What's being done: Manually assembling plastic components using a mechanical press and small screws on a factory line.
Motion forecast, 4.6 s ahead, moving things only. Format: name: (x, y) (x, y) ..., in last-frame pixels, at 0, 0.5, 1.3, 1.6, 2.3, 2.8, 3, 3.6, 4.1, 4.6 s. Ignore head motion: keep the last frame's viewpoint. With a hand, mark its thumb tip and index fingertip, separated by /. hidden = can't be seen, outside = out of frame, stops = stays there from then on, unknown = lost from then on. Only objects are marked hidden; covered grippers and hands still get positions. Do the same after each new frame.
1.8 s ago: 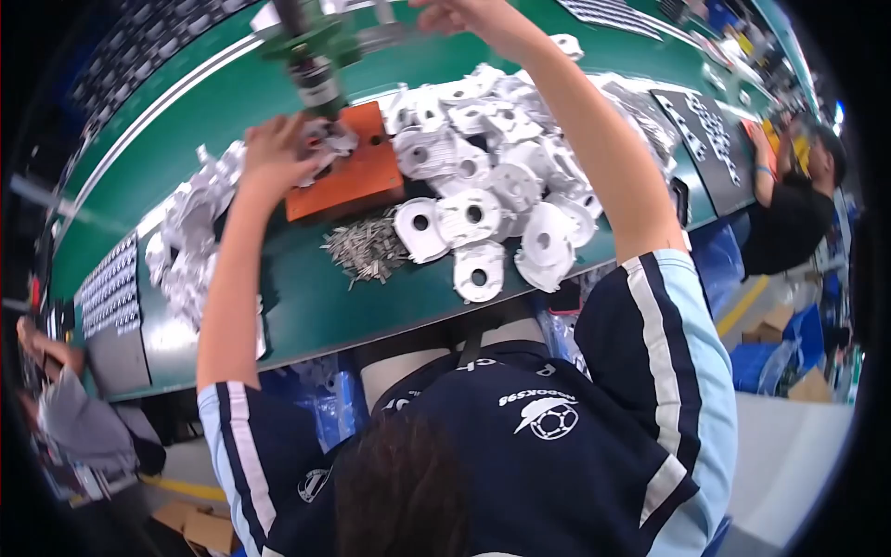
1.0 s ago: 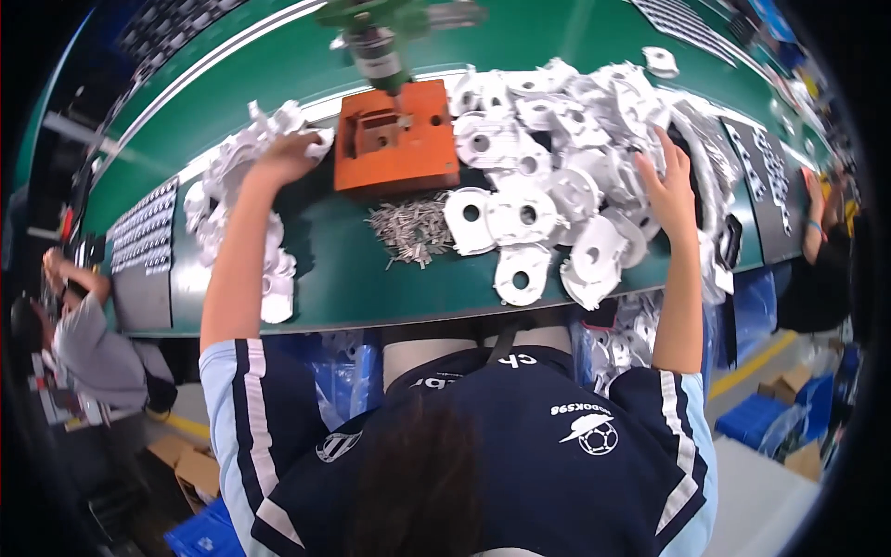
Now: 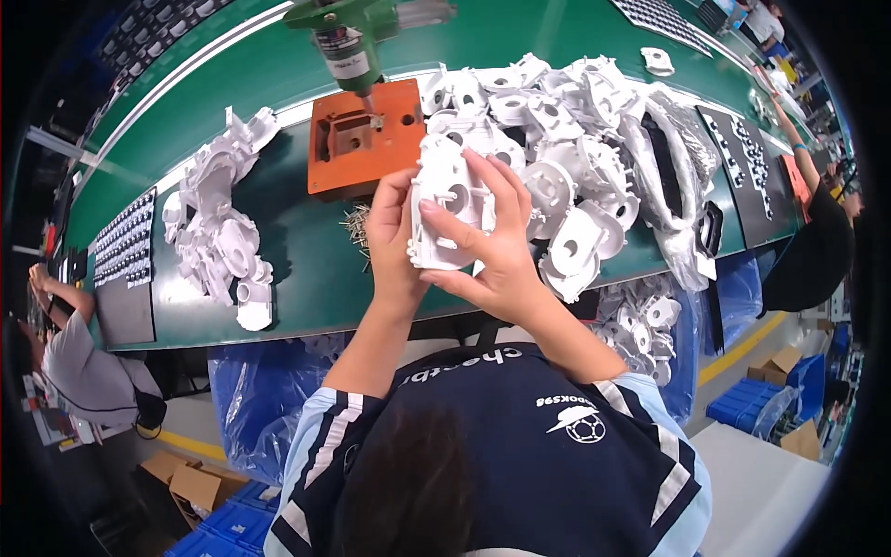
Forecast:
white plastic housing: (448, 209) (429, 224) (443, 211) (440, 222) (359, 133) (366, 122) (365, 125) stops
small black wheel: hidden hidden hidden hidden hidden hidden (487, 104) (412, 116) (358, 130) (354, 128)
left hand: (423, 192)/(419, 171) (398, 215)/(396, 198) (408, 217)/(421, 205) (414, 226)/(408, 209) (340, 156)/(336, 144) (356, 146)/(346, 138) (354, 148)/(343, 140) (376, 160)/(346, 140) (359, 150)/(346, 137) (354, 148)/(348, 128)
right hand: (426, 278)/(419, 215) (418, 292)/(412, 229) (444, 249)/(430, 227) (528, 247)/(512, 222) (670, 200)/(670, 198) (651, 151)/(653, 144) (512, 117)/(501, 88) (388, 128)/(386, 115) (395, 150)/(399, 143) (403, 222)/(399, 217)

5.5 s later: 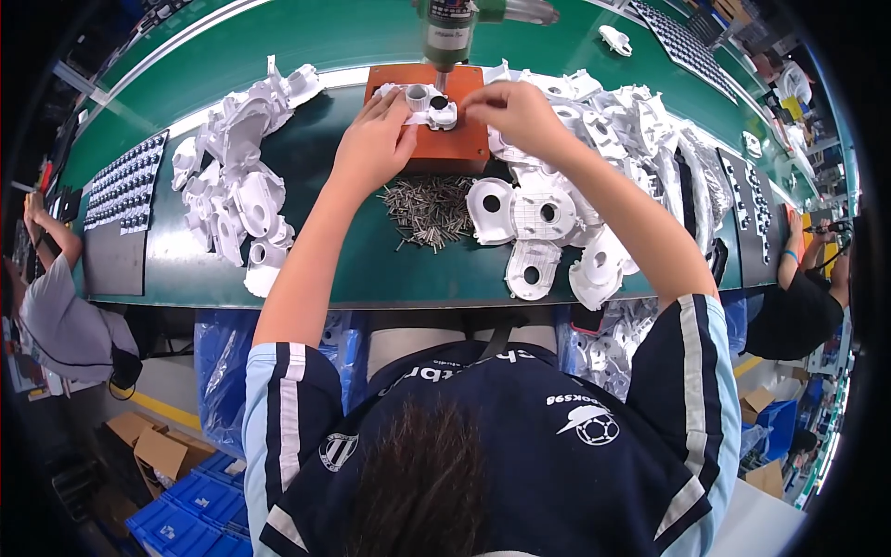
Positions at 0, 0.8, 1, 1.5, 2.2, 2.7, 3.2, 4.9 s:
white plastic housing: (425, 106) (426, 106) (426, 106) (445, 104) (429, 107) (391, 99) (385, 64) (553, 15)
press lever with red knob: hidden hidden hidden outside (568, 75) outside stops
left hand: (410, 124)/(405, 100) (412, 123)/(407, 100) (412, 123)/(407, 94) (431, 120)/(425, 105) (411, 123)/(403, 87) (349, 71)/(341, 53) (405, 90)/(373, 50) (357, 103)/(319, 46)
right hand: (469, 117)/(465, 110) (444, 95)/(443, 76) (456, 101)/(453, 94) outside (553, 292)/(568, 238) (559, 25)/(539, 30) (551, 89)/(551, 87) (461, 170)/(471, 39)

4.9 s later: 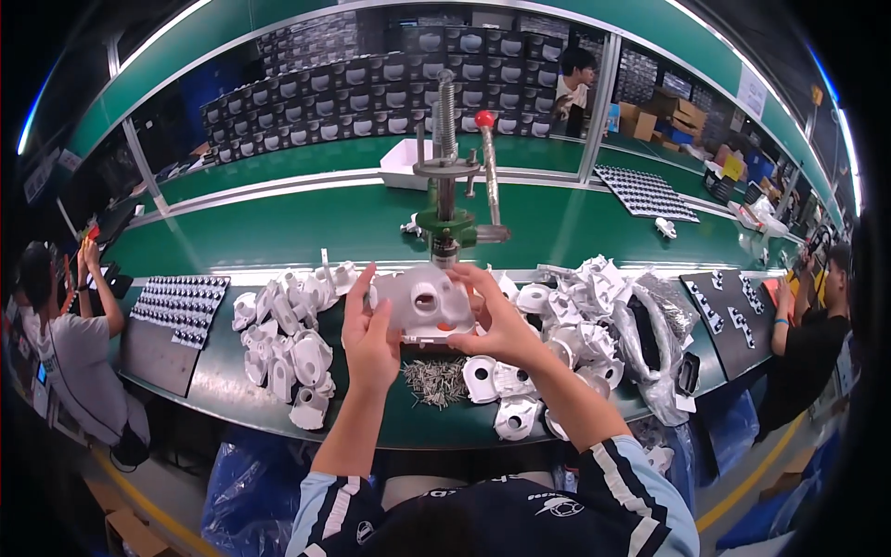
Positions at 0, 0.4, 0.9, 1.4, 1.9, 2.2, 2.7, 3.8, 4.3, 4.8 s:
white plastic housing: (423, 302) (449, 335) (471, 370) (499, 369) (441, 305) (443, 299) (437, 300) (429, 306) stops
left hand: (390, 305)/(368, 265) (437, 342)/(432, 318) (458, 369)/(466, 353) (479, 395)/(475, 375) (413, 324)/(417, 312) (419, 313)/(420, 305) (419, 316)/(418, 306) (437, 329)/(425, 308) stops
right hand: (448, 345)/(452, 265) (455, 370)/(454, 303) (472, 380)/(470, 338) (487, 373)/(495, 350) (643, 334)/(645, 330) (644, 343)/(644, 342) (572, 302)/(569, 297) (449, 319)/(451, 313) (445, 378)/(445, 374) (451, 292)/(450, 286)

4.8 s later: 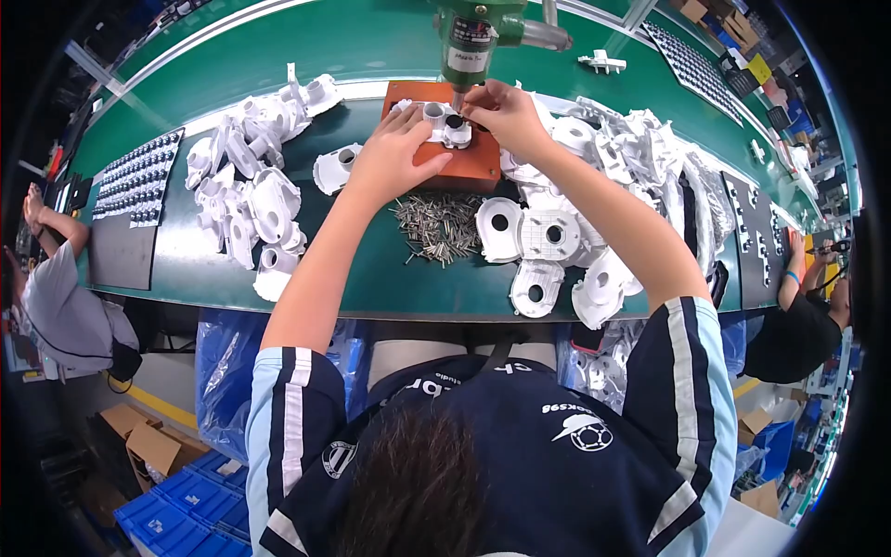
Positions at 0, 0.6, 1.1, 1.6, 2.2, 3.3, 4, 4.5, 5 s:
white plastic housing: (440, 123) (433, 119) (435, 108) (395, 72) (420, 119) (604, 45) stops
white plastic housing: (337, 168) (337, 168) (337, 168) (337, 168) (337, 168) (355, 171) (355, 170) (473, 248) (454, 183)
press lever with red knob: (550, 11) (550, 11) (572, 10) (548, 19) outside outside stops
left hand: (445, 155)/(427, 126) (445, 156)/(426, 130) (457, 155)/(441, 126) (396, 157)/(375, 135) (432, 130)/(448, 99) (353, 183)/(346, 153) (369, 165)/(361, 144) (469, 241)/(477, 215) (449, 210)/(445, 190)
right hand: (466, 110)/(465, 102) (476, 131)/(460, 115) (578, 5)/(566, 5) (593, 269)/(573, 245) outside (560, 154)/(566, 113) (471, 244)/(484, 160) (471, 268)/(490, 175) (688, 187)/(694, 165)

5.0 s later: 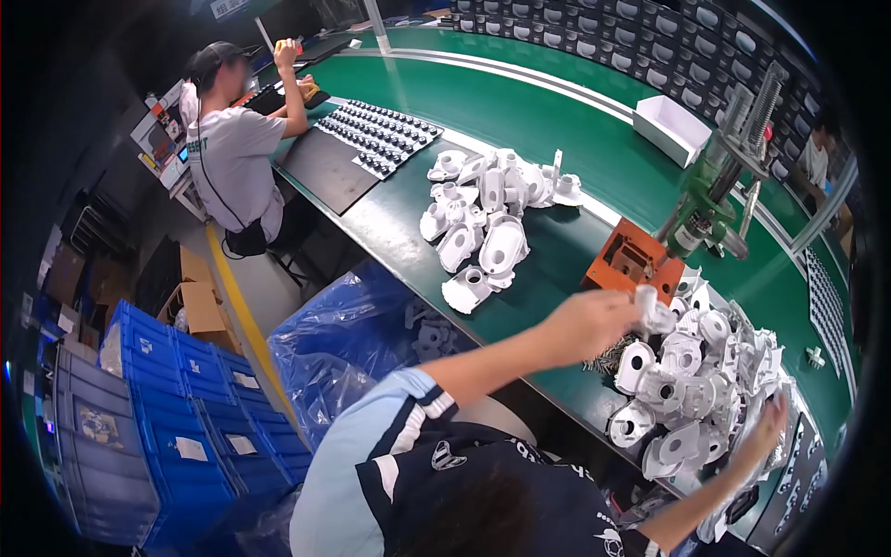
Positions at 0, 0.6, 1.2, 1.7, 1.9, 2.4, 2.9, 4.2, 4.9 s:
white plastic housing: (651, 311) (645, 266) (646, 265) (640, 262) (649, 271) (644, 265) (643, 264) (661, 280) (658, 290)
left hand: (626, 330)/(633, 315) (625, 275)/(631, 269) (630, 277)/(632, 271) (634, 311)/(636, 268) (632, 322)/(642, 272) (630, 324)/(647, 269) (632, 328)/(648, 273) (631, 327)/(647, 263) (624, 306)/(642, 258)
right hand: (770, 409)/(783, 393) (749, 440)/(752, 435) (755, 443)/(754, 443) (741, 324)/(739, 317) (677, 274)/(677, 274) (657, 266)/(660, 270) (659, 271)/(661, 274) (668, 474)/(654, 473) (621, 482)/(643, 482)

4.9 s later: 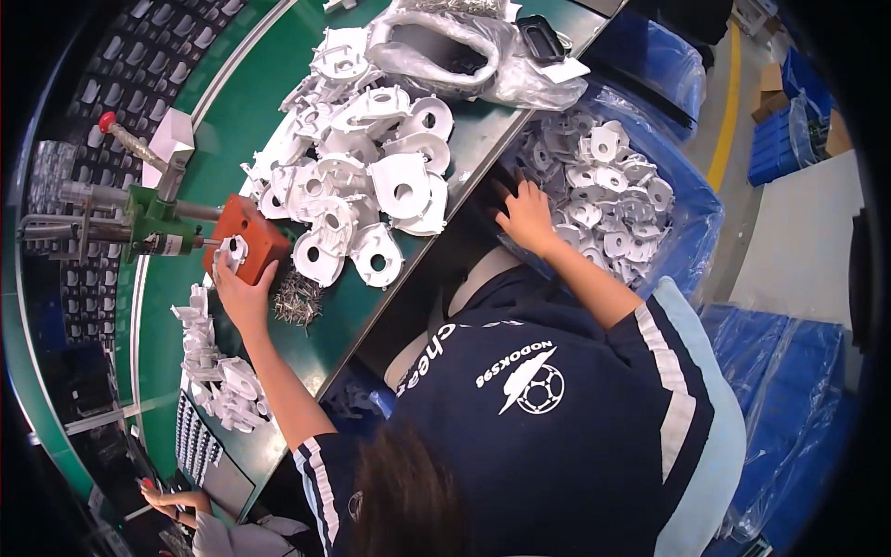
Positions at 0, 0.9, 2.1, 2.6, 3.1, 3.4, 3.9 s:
left hand: (271, 262)/(224, 249) (271, 261)/(232, 239) (248, 240)/(239, 236) (256, 243)/(236, 237) (256, 246)/(235, 240) (255, 247)/(234, 241) (253, 264)/(232, 254)
right hand: (494, 211)/(496, 181) (410, 55)/(408, 50) (308, 266)/(305, 262) (306, 262)/(295, 260) (307, 264)/(286, 264) (301, 267)/(282, 276) (264, 227)/(255, 224)

